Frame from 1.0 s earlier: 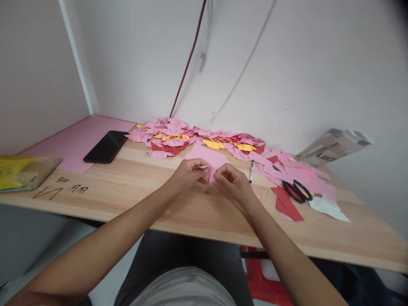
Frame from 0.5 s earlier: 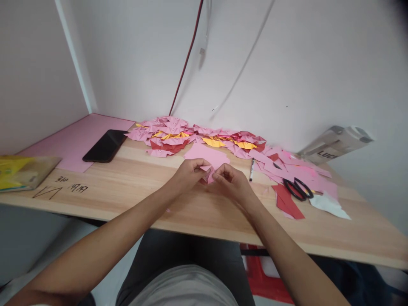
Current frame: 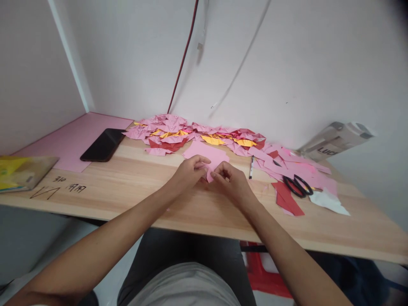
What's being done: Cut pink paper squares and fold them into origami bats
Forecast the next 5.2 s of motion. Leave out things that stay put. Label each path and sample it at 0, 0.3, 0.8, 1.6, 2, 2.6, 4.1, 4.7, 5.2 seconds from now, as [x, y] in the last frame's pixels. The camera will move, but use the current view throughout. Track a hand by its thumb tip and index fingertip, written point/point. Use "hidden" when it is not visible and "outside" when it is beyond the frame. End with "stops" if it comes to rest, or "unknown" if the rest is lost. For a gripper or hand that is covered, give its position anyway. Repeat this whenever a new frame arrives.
left hand: [206, 171]/[211, 164] [205, 170]/[211, 163] [206, 169]/[208, 163] [206, 166]/[206, 161] [210, 170]/[209, 162] [206, 171]/[209, 172] [216, 169]/[209, 172] stops

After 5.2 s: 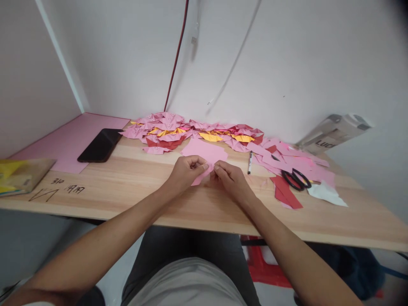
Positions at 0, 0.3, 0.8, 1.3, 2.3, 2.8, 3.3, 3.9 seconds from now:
small folded pink origami paper: [205, 173] [205, 177] [204, 179] [205, 181] [206, 180] [205, 179] [202, 183] [203, 186]
left hand: [213, 167]/[209, 170] [213, 169]/[211, 172] [212, 169]/[209, 174] [212, 175]/[209, 178] [214, 174]/[211, 180] [213, 168]/[210, 177] stops
right hand: [217, 168]/[216, 179] [216, 168]/[218, 179] [213, 169]/[216, 179] [214, 169]/[219, 178] [214, 169]/[225, 178] [213, 171]/[221, 181] stops

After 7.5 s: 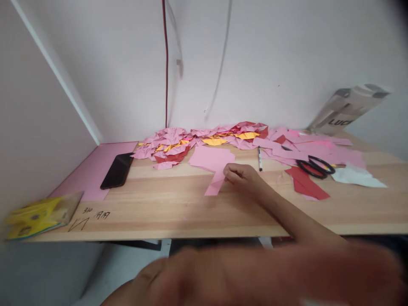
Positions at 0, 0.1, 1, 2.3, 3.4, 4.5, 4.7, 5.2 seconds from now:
small folded pink origami paper: [217, 181] [220, 177] [215, 185] [213, 174] [210, 177] [211, 178] [212, 175] [215, 169]
right hand: [227, 176]/[233, 182] [227, 174]/[234, 181] [224, 173]/[231, 181] [219, 179]/[217, 169] [217, 181]/[224, 184] [218, 181]/[226, 186] [218, 179]/[226, 185] [220, 173]/[224, 180]

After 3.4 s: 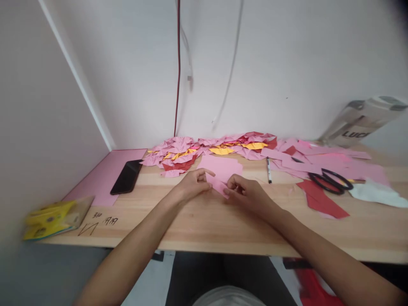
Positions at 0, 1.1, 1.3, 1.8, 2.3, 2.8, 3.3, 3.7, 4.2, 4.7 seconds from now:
small folded pink origami paper: [218, 185] [219, 187] [220, 184] [224, 178] [218, 169] [221, 166] [228, 169] [224, 169] stops
left hand: [211, 187]/[215, 175] [140, 173]/[122, 161] [167, 175]/[168, 165] [230, 185]/[227, 186] [222, 172]/[220, 171] [223, 165]/[224, 171] [224, 165]/[223, 170] [227, 169]/[228, 169] [223, 171]/[224, 171] [224, 171]/[228, 170]
right hand: [226, 190]/[232, 193] [226, 190]/[235, 196] [226, 188]/[234, 194] [229, 183]/[233, 190] [227, 177]/[226, 174] [234, 176]/[233, 176] [234, 175]/[231, 173] [233, 173]/[233, 174] stops

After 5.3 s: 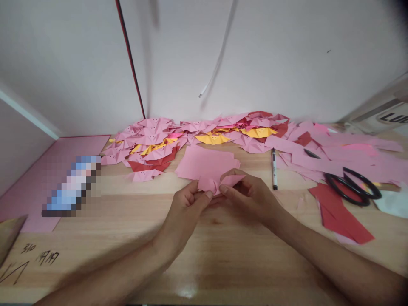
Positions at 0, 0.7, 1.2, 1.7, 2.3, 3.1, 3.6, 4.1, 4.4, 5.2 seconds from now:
small folded pink origami paper: [215, 184] [216, 188] [218, 188] [214, 197] [222, 195] [218, 194] [217, 192] [217, 189] stops
left hand: [215, 189]/[222, 182] [222, 196]/[220, 190] [220, 195]/[216, 197] [217, 200]/[224, 198] [228, 203]/[228, 210] [223, 202]/[220, 216] [225, 199]/[222, 216] [221, 198]/[220, 213] [222, 196]/[220, 213] [218, 199]/[218, 190]
right hand: [221, 187]/[221, 189] [222, 187]/[222, 196] [219, 195]/[219, 193] [225, 198]/[227, 200] [225, 195]/[231, 204] [220, 196]/[230, 210] [219, 199]/[228, 215] [221, 187]/[236, 208] [221, 191]/[221, 203] [223, 186]/[223, 194]

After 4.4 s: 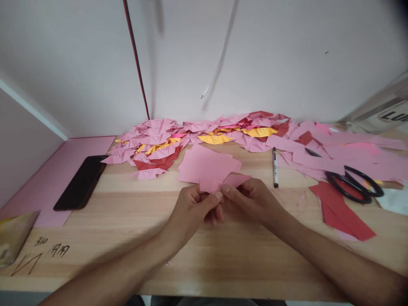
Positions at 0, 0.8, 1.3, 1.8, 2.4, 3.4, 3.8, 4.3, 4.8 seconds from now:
left hand: [224, 192]/[222, 208] [220, 195]/[220, 186] [225, 198]/[223, 193] [225, 200]/[226, 196] [223, 188]/[218, 191] [218, 186]/[212, 191] [219, 185]/[211, 190] [226, 189]/[218, 189] [219, 184]/[214, 190]
right hand: [223, 188]/[223, 199] [225, 183]/[225, 190] [223, 186]/[231, 196] [224, 188]/[232, 197] [224, 186]/[232, 195] [218, 191]/[224, 201] [218, 192]/[223, 202] [220, 191]/[221, 199] [219, 193]/[223, 202]

